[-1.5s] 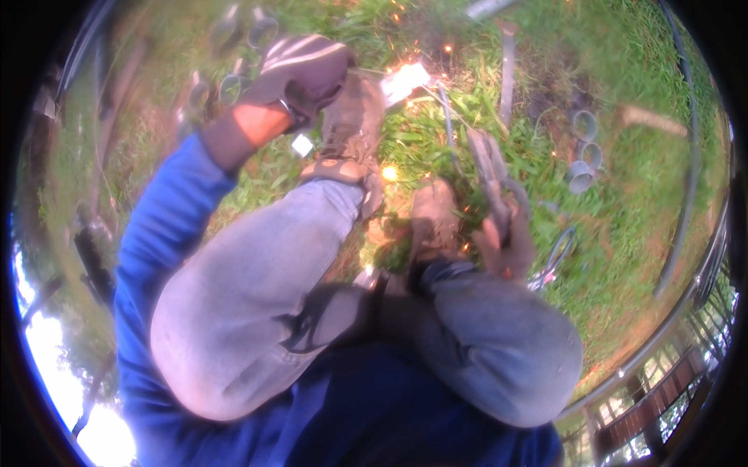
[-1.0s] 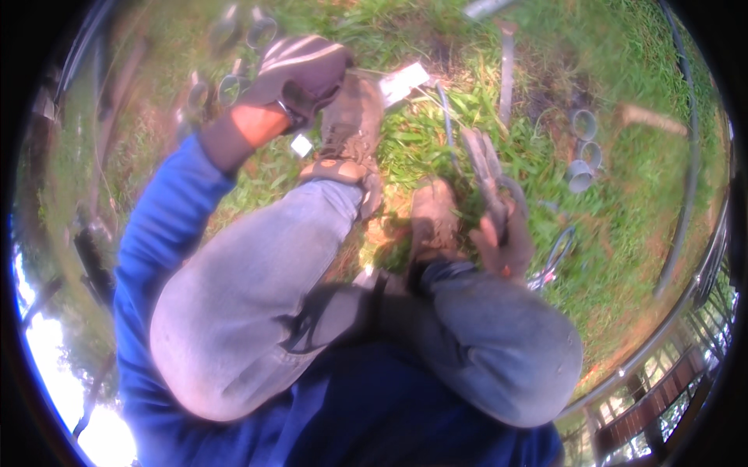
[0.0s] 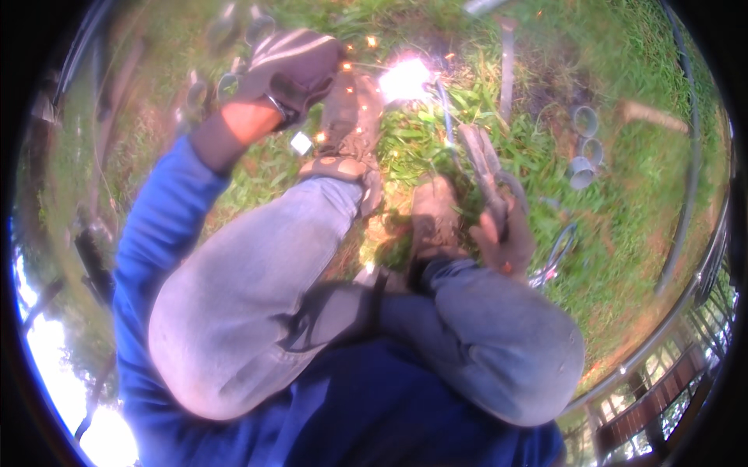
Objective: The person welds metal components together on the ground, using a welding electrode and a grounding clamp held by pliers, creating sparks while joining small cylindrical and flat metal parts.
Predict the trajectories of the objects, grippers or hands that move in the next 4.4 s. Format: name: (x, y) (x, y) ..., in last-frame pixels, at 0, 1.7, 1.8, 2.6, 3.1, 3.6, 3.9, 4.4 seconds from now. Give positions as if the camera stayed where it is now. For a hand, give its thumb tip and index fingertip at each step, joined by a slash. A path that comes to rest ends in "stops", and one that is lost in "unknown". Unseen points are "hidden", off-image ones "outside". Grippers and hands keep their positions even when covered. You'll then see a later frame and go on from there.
welding electrode holder: (485, 174) (487, 178) (486, 178) (487, 176) (484, 173) (486, 172) (571, 192) (606, 288)
thin loose welding rod: (365, 65) (371, 74) hidden hidden hidden (374, 63) (430, 21) (559, 19)
left hand: (331, 75)/(336, 55) (338, 88)/(346, 74) (336, 89)/(344, 76) (344, 86)/(351, 72) (346, 91)/(353, 72) (344, 81)/(351, 61) (356, 47)/(373, 29) (506, 45)/(496, 21)
right hand: (488, 215)/(505, 181) (496, 211)/(504, 186) (495, 213)/(504, 186) (485, 221)/(501, 189) (472, 224)/(498, 192) (479, 217)/(501, 189) (515, 215)/(535, 202) (553, 236)/(554, 237)

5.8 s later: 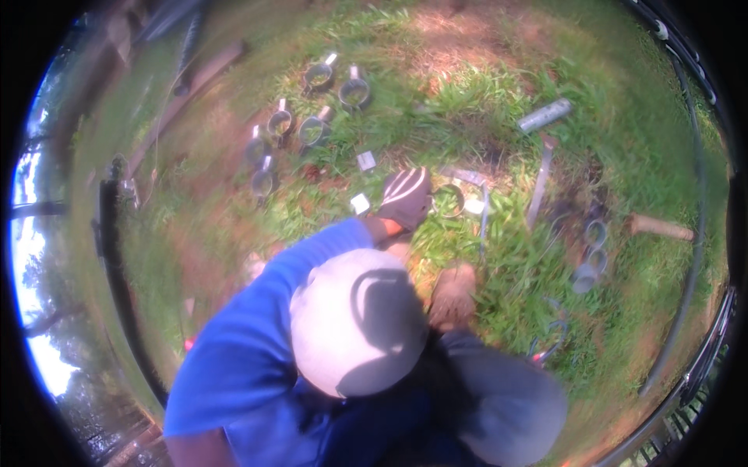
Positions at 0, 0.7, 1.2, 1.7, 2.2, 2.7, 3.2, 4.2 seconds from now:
metal pipe ring with tab: (449, 201) (384, 131) (276, 83) stops
short metal pipe ring: (596, 233) (596, 233) (596, 233) (596, 233) (589, 226) (600, 199) (523, 156) (457, 168)
left hand: (426, 195)/(424, 185) (362, 141)/(363, 141) (283, 115)/(273, 109) (367, 203)/(370, 200) (403, 249)/(391, 249) (416, 251)/(407, 250) (415, 248)/(405, 252) (424, 240)/(411, 244)
right hand: (494, 351)/(485, 361) (496, 341)/(491, 355) (490, 369)/(487, 383) (586, 295)/(591, 303) (576, 226)/(593, 216) (601, 198)/(613, 190) (536, 147)/(520, 143) (463, 175)/(476, 178)

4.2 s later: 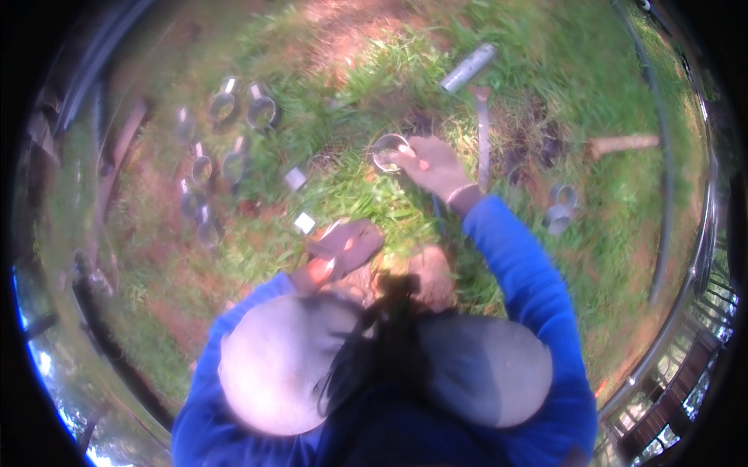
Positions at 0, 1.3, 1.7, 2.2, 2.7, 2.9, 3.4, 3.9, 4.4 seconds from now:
flat metal bar: (484, 138) (484, 138) (484, 138) (484, 138) (484, 138) (484, 138) (484, 123) (426, 116) (415, 123)
left hand: (380, 236)/(368, 244) (386, 139)/(381, 134) (382, 146)/(380, 146) (388, 137)/(389, 140) (325, 144)/(323, 145) (342, 153)/(334, 151) (385, 153)/(384, 161) (387, 157)/(380, 167) (386, 150)/(384, 161)
right hand: (398, 157)/(414, 155) (409, 157)/(423, 157) (411, 167)/(426, 162) (401, 249)/(410, 239) (425, 236)/(437, 234) (481, 170)/(492, 175) (474, 148)/(489, 144) (446, 137)/(454, 125) (440, 138)/(437, 121)

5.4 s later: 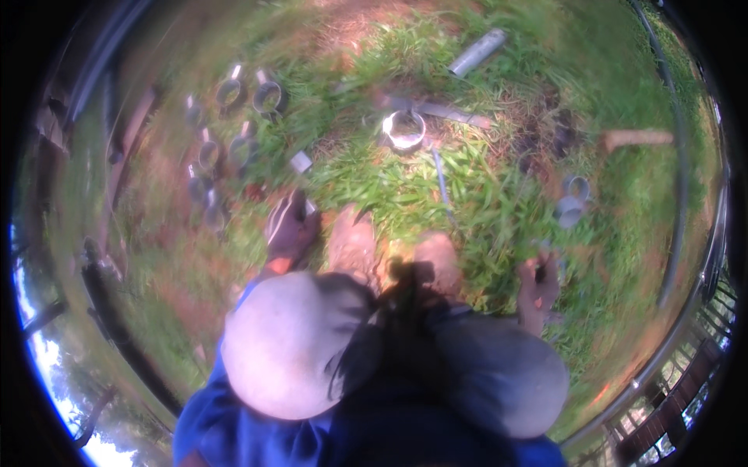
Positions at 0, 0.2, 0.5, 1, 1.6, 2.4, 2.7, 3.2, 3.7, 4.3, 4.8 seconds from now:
small square metal tab: (309, 207) (307, 200) (395, 193) (415, 185) (406, 175) (400, 157) (406, 164) (419, 181) (416, 182) (413, 176) (410, 179)
left hand: (315, 214)/(301, 193) (309, 207)/(294, 187) (385, 211)/(388, 198) (414, 197)/(415, 207) (405, 190)/(410, 196) (397, 168)/(396, 176) (396, 169)/(396, 182) (395, 183)/(394, 193) (390, 211)/(390, 223) (409, 214)/(415, 194) (407, 216)/(416, 193)
right hand: (524, 263)/(537, 251) (526, 278)/(535, 270) (438, 236)/(451, 207) (420, 208)/(418, 177) (411, 188)/(408, 153) (540, 302)/(558, 302) (531, 297)/(553, 293) (425, 204)/(433, 173) (418, 197)/(428, 179) (403, 198)/(425, 178) (407, 200)/(423, 170)

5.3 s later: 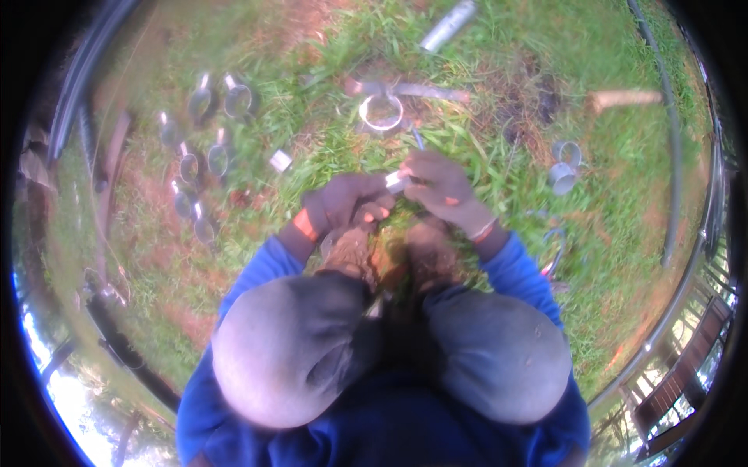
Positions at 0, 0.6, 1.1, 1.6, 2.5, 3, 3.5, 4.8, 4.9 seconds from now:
welding electrode holder: hidden hidden (542, 289) (544, 293) (571, 236) (512, 195) (486, 191) (480, 206) (472, 205)
small square metal tab: (396, 181) (392, 158) (383, 138) stops
left hand: (377, 178)/(389, 192) (384, 175)/(386, 181) (381, 156)/(383, 161) (384, 166)/(384, 166) (383, 158)/(388, 161) (386, 152)/(385, 159) (382, 159)/(388, 159) (386, 157)/(387, 164) (385, 152)/(388, 161)
right hand: (408, 190)/(401, 172) (485, 196)/(498, 173) (510, 327)/(520, 328) (507, 328)/(518, 327) (533, 278)/(554, 261) (495, 246)/(518, 222) (480, 242)/(506, 213) (488, 246)/(505, 219) (486, 247)/(501, 220)

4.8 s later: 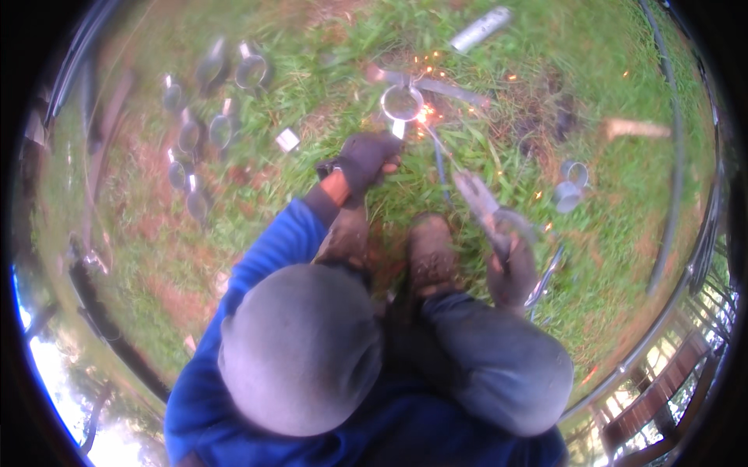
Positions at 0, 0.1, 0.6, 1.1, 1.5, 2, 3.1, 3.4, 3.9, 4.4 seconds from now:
welding electrode holder: (484, 212) (476, 211) (472, 210) (473, 211) (472, 206) (476, 205) (486, 205) (496, 206) (515, 204) (510, 205)
short metal pipe ring: (402, 103) (402, 103) (402, 103) (402, 103) (402, 103) (402, 103) (402, 103) (402, 103) (403, 104) (397, 120)
small square metal tab: (399, 128) (399, 128) (399, 129) hidden hidden hidden (399, 128) (397, 133) (398, 133) (400, 151)
left hand: (397, 151)/(396, 158) (397, 145)/(398, 154) (398, 142)/(398, 153) (395, 156)/(395, 149) (395, 154)/(394, 156) (397, 157)/(397, 157) (396, 155)/(397, 159) (371, 151)/(370, 154) (374, 111)/(387, 100) (365, 133)/(385, 120)

